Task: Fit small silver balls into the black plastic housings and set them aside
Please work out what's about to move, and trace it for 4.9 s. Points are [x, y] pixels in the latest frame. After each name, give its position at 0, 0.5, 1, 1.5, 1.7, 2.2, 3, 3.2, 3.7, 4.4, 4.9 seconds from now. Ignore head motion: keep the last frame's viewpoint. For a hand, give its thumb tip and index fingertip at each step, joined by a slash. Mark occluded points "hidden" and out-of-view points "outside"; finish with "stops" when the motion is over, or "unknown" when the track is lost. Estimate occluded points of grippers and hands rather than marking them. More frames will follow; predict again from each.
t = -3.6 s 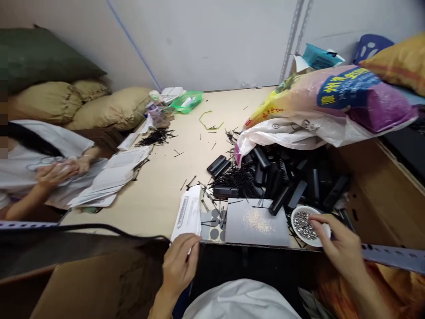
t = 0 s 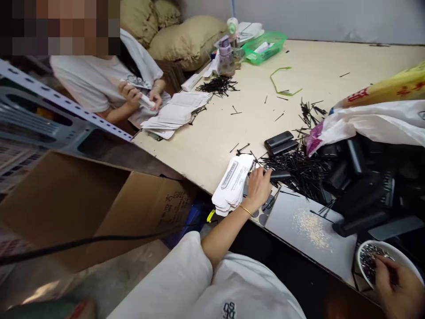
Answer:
black plastic housing: [278, 175] [287, 180] [293, 191] [290, 192] [291, 192] [287, 191] [289, 193] [289, 194] [290, 196] [289, 194] [304, 192]
left hand: [268, 182]/[271, 169] [288, 190]/[287, 176] [298, 183]/[289, 174] [286, 181]/[293, 178] [287, 181]/[294, 179] [282, 180]/[289, 177] [283, 182]/[292, 180] [285, 184]/[292, 181] [284, 185]/[293, 185] [289, 184]/[290, 180] [315, 191]/[309, 177]

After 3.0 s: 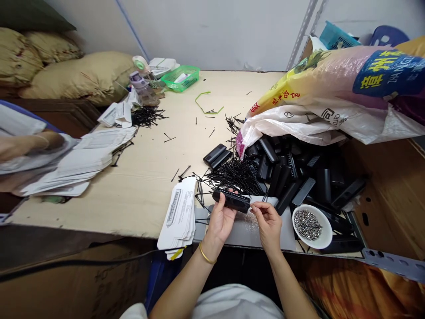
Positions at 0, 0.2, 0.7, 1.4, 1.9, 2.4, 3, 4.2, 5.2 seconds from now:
black plastic housing: [232, 200] [233, 201] [234, 203] [230, 202] [240, 195] [221, 197] [163, 175] hidden hidden
black plastic housing: [220, 159] [220, 159] [220, 159] [220, 159] [220, 159] [220, 159] [220, 159] [220, 159] [219, 151]
stack of flat white cartons: [178, 215] [178, 215] [178, 215] [178, 215] [178, 215] [178, 215] [177, 209] [156, 215] [156, 214]
left hand: [222, 193]/[228, 189] [224, 194]/[230, 189] [224, 196]/[231, 192] [224, 194]/[225, 190] [244, 191]/[240, 181] [222, 209]/[220, 185] [183, 198]/[172, 188] [152, 206]/[144, 201] [222, 159]/[221, 154]
right hand: [254, 206]/[252, 206] [253, 208]/[251, 208] [255, 208]/[253, 210] [254, 211]/[252, 213] [247, 212]/[253, 194] [224, 195]/[224, 191] [186, 167]/[184, 169] [192, 195]/[195, 187] [313, 289]/[313, 289]

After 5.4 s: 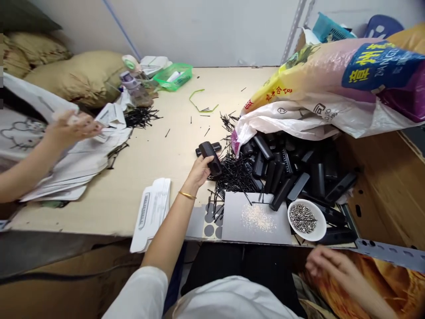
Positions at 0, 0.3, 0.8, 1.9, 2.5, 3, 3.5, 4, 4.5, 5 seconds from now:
black plastic housing: [211, 159] [220, 175] [233, 187] [249, 196] [270, 203] [248, 186] [233, 195] [229, 196] [201, 173] [167, 170]
white bowl of silver balls: [307, 220] [307, 220] [299, 213] stops
left hand: [213, 157]/[215, 155] [218, 170]/[222, 169] [235, 183]/[232, 182] [244, 190]/[248, 190] [273, 193]/[271, 191] [243, 180]/[247, 180] [227, 190]/[232, 184] [228, 190]/[225, 186] [209, 175]/[200, 170] [204, 158]/[206, 150]

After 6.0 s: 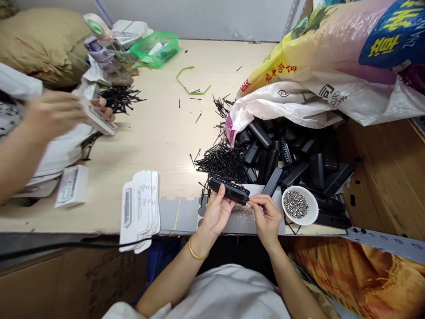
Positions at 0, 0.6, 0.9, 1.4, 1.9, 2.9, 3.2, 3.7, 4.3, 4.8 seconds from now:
black plastic housing: [229, 190] [243, 205] [213, 174] [170, 169] [170, 169] hidden hidden hidden hidden hidden
black plastic housing: [272, 182] [272, 182] [272, 182] [274, 182] [242, 184] [238, 189] [238, 190] [236, 190] [239, 192] [241, 191]
left hand: [223, 185]/[227, 180] [238, 210]/[230, 196] [210, 168]/[206, 165] [276, 194]/[267, 195] [249, 186]/[243, 176] [234, 184]/[238, 182] [237, 183]/[237, 182] [232, 185]/[236, 182] [237, 186]/[239, 185] [241, 185]/[240, 185]
right hand: [252, 201]/[249, 203] [282, 205]/[278, 202] [292, 200]/[291, 200] [294, 201]/[289, 198] [266, 202]/[263, 201] [263, 201]/[259, 199] [264, 201]/[260, 202] [259, 202]/[257, 200] [263, 202]/[260, 204] [266, 208]/[261, 210]

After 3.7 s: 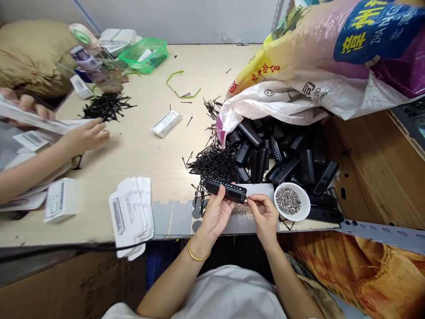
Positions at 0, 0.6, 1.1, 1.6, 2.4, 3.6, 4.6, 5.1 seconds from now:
black plastic housing: [226, 190] [229, 191] [229, 190] [234, 199] [159, 151] hidden hidden hidden
black plastic housing: [254, 166] [254, 166] [254, 166] [254, 166] [254, 166] [269, 154] [226, 186] [240, 196]
left hand: [223, 186]/[227, 182] [228, 186]/[230, 185] [230, 185]/[230, 184] [232, 201]/[221, 189] [248, 166]/[241, 165] [269, 168]/[258, 153] [232, 186]/[227, 178] [243, 205]/[236, 192]
right hand: [249, 200]/[248, 199] [252, 200]/[249, 202] [255, 206]/[251, 208] [290, 201]/[287, 195] [290, 195]/[290, 197] [299, 199]/[298, 197] [250, 200]/[247, 201] [282, 204]/[282, 199]

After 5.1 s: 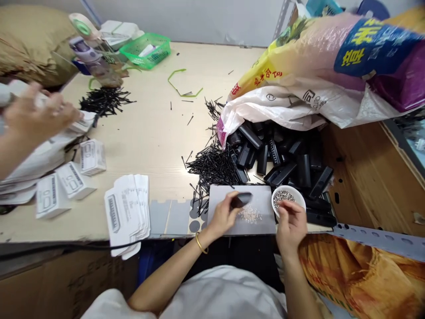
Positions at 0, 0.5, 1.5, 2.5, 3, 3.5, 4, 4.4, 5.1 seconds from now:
black plastic housing: [242, 198] [148, 137] [148, 137] [148, 137] [148, 137] [148, 137] hidden hidden hidden
black plastic housing: [241, 175] [241, 171] [234, 188] [237, 192] [243, 195] [241, 194] [205, 159] [181, 140] [181, 140]
left hand: [242, 207]/[237, 194] [241, 157]/[229, 149] [225, 179]/[229, 178] [225, 186]/[232, 184] [227, 189]/[236, 186] [225, 187]/[233, 185] [206, 159]/[194, 151] [237, 170]/[246, 170] [234, 162]/[231, 161]
right hand: [281, 208]/[281, 203] [282, 200]/[279, 202] [256, 199]/[253, 197] [255, 202]/[252, 203] [258, 202]/[255, 203] [256, 204]/[253, 203] [286, 198]/[284, 196] [285, 199]/[282, 199] [260, 192]/[258, 191]

